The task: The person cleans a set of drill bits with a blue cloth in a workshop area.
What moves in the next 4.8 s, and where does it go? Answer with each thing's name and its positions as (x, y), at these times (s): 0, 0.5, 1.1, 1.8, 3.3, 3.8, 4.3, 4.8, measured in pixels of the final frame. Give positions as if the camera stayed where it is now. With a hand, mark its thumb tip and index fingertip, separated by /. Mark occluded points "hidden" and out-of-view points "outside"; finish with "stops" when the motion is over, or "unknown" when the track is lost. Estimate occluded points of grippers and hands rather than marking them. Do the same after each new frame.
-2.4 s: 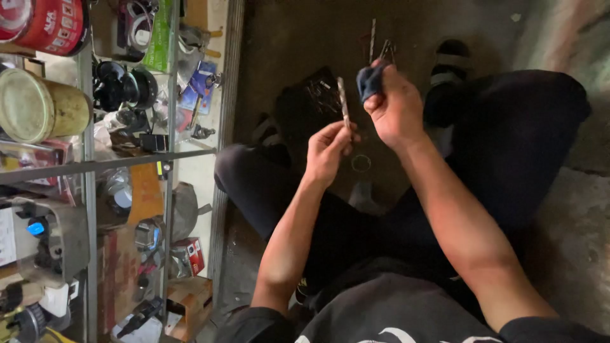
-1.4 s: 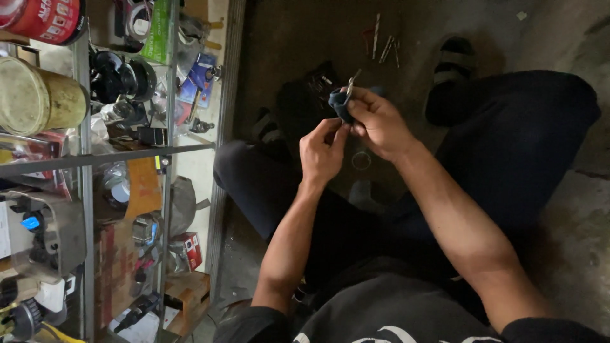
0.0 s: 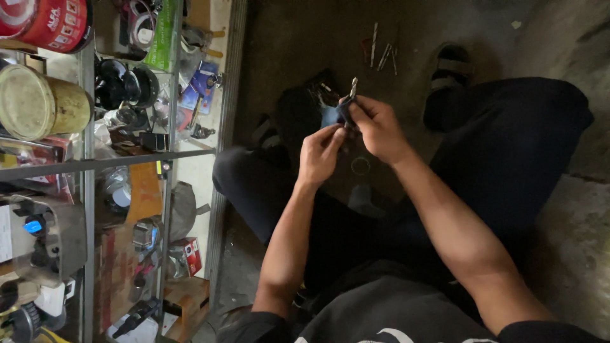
blue cloth: (336, 113) (347, 107) (347, 106) (346, 111) (329, 152) (324, 151) (331, 150) (328, 134)
silver twist drill bit: (350, 100) (356, 105) (354, 110) (354, 110) (317, 126) (315, 126) (309, 109) (291, 112)
left hand: (344, 131)/(346, 127) (353, 133)/(347, 127) (355, 131)/(345, 128) (352, 131)/(346, 126) (309, 118)/(313, 111) (307, 118)/(309, 112) (321, 122)/(325, 111) (297, 116)/(304, 113)
right hand: (351, 106)/(340, 105) (362, 96)/(348, 94) (359, 97)/(349, 97) (361, 96)/(348, 95) (327, 136)/(319, 137) (327, 139)/(322, 144) (331, 133)/(326, 136) (330, 129)/(326, 120)

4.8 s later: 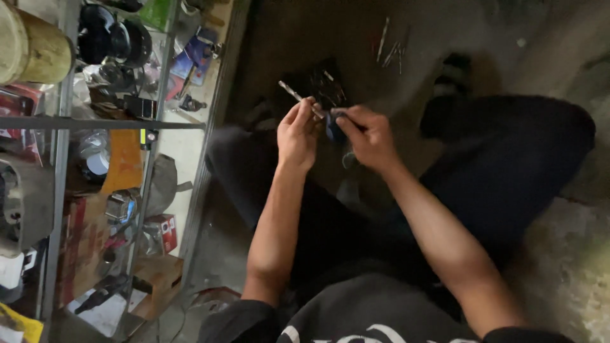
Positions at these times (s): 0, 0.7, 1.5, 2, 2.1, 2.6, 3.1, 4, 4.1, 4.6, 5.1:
blue cloth: (335, 126) (357, 117) (424, 67) (447, 37) (451, 32) (386, 117) (428, 81) (396, 22) (393, 45) (407, 71) (454, 50)
silver twist drill bit: (298, 98) (356, 106) (380, 75) (336, 27) (345, 12) (377, 50) (391, 48) stops
left hand: (304, 103)/(312, 100) (345, 122)/(349, 119) (351, 112)/(350, 103) (324, 57)/(320, 53) (333, 45)/(330, 42) (365, 73)/(361, 67) (366, 81)/(365, 69) (390, 25)/(391, 21) (393, 22)/(394, 12) (429, 25)/(436, 12) (473, 51)/(494, 31)
right hand: (339, 120)/(335, 111) (360, 108)/(359, 90) (365, 93)/(371, 83) unknown

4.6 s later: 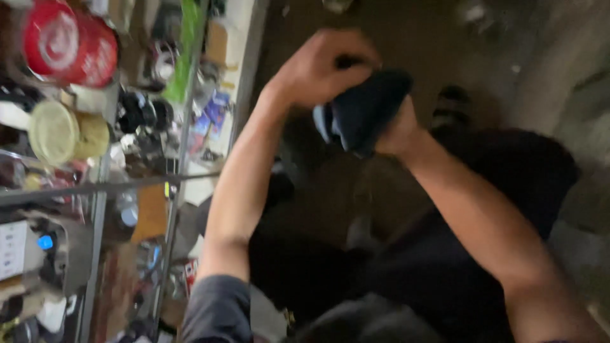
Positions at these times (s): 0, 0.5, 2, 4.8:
blue cloth: (364, 111) (408, 87) (475, 79) hidden
left hand: (365, 74)/(371, 62) (405, 93)/(418, 76) (317, 91)/(316, 88) (324, 146)/(319, 151)
right hand: (371, 86)/(354, 93) (378, 91)/(373, 101) (484, 110)/(462, 99) unknown

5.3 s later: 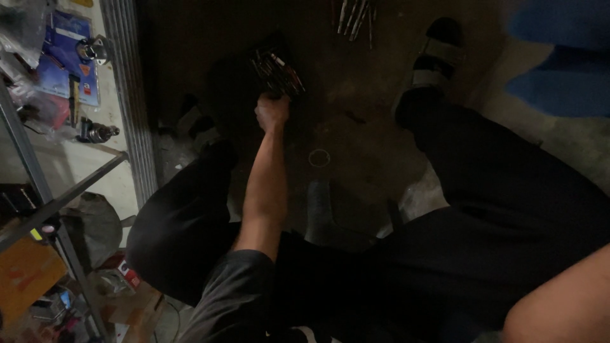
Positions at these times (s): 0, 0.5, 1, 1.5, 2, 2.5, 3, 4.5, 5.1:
blue cloth: hidden hidden outside (494, 220) (391, 143) (533, 95) (378, 126) (383, 148) (404, 129)
dark drill bit: hidden (280, 68) (385, 86) (437, 188) (357, 121) (356, 190) hidden hidden (327, 188)
left hand: (285, 95)/(277, 101) (299, 78)/(298, 68) (366, 149)/(373, 48) (396, 253)/(373, 193) (336, 186)/(305, 177) (339, 215)/(290, 210) (320, 176)/(294, 181) (326, 186)/(310, 164) (327, 220)/(310, 175)

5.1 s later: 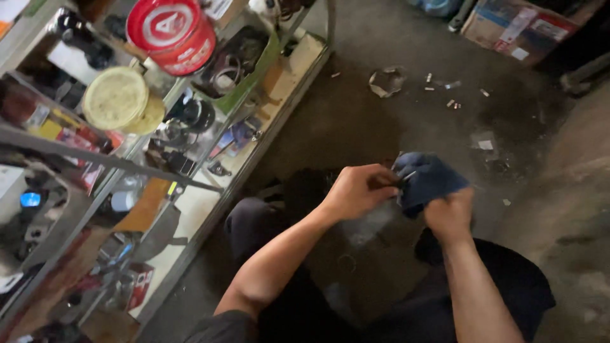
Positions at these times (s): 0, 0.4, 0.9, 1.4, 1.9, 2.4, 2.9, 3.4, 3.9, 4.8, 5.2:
blue cloth: (427, 181) (408, 188) (399, 190) (393, 191) (397, 188) (406, 181) (401, 177) (405, 179) (415, 181) (418, 173) (422, 174)
dark drill bit: (398, 180) (388, 176) (374, 171) (370, 164) (378, 156) hidden hidden hidden hidden hidden (406, 188)
left hand: (393, 191)/(393, 176) (384, 185)/(384, 173) (379, 180)/(380, 164) (383, 169)/(376, 173) (380, 168)/(383, 163) (393, 191)/(388, 179) (392, 190)/(389, 190) (396, 188)/(395, 184) (402, 185)/(401, 198) (397, 193)/(397, 191) (406, 193)/(409, 187)
right hand: (424, 181)/(417, 174) (422, 184)/(416, 182) (400, 180)/(394, 170) (393, 187)/(392, 183) (409, 172)/(401, 174) (400, 176)/(394, 168) (404, 171)/(398, 169) (406, 174)/(401, 168) (421, 174)/(407, 171) (419, 175)/(411, 165) (430, 174)/(423, 172)

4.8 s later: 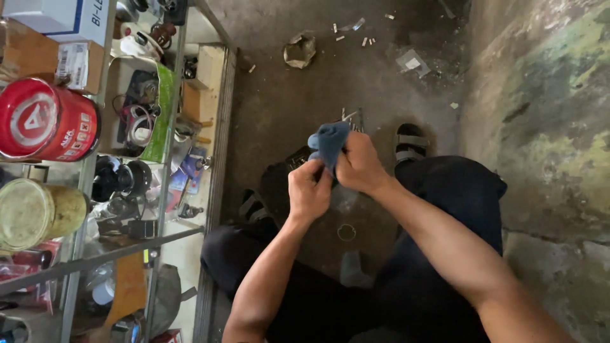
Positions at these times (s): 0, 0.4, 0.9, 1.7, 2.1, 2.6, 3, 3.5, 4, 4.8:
blue cloth: (330, 143) (337, 139) (344, 138) (338, 157) (334, 155) (333, 166) (335, 158) (336, 158) (330, 155) (333, 151)
dark drill bit: hidden (330, 160) (330, 155) (323, 156) (311, 148) (324, 146) (324, 146) (327, 146) (327, 142) (330, 161)
left hand: (329, 167)/(329, 165) (331, 165)/(331, 158) (325, 164)/(323, 159) (317, 159)/(315, 155) (305, 155)/(306, 153) (320, 159)/(318, 155) (321, 159)/(320, 156) (324, 162)/(320, 156) (324, 163)/(320, 156) (330, 169)/(325, 166)
right hand: (331, 144)/(319, 140) (343, 135)/(338, 137) (347, 138)/(343, 141) (344, 134)/(329, 132) (336, 149)/(329, 153) (336, 152)/(327, 152) (336, 148)/(326, 149) (340, 152)/(334, 153) (338, 142)/(336, 142) (352, 136)/(340, 137)

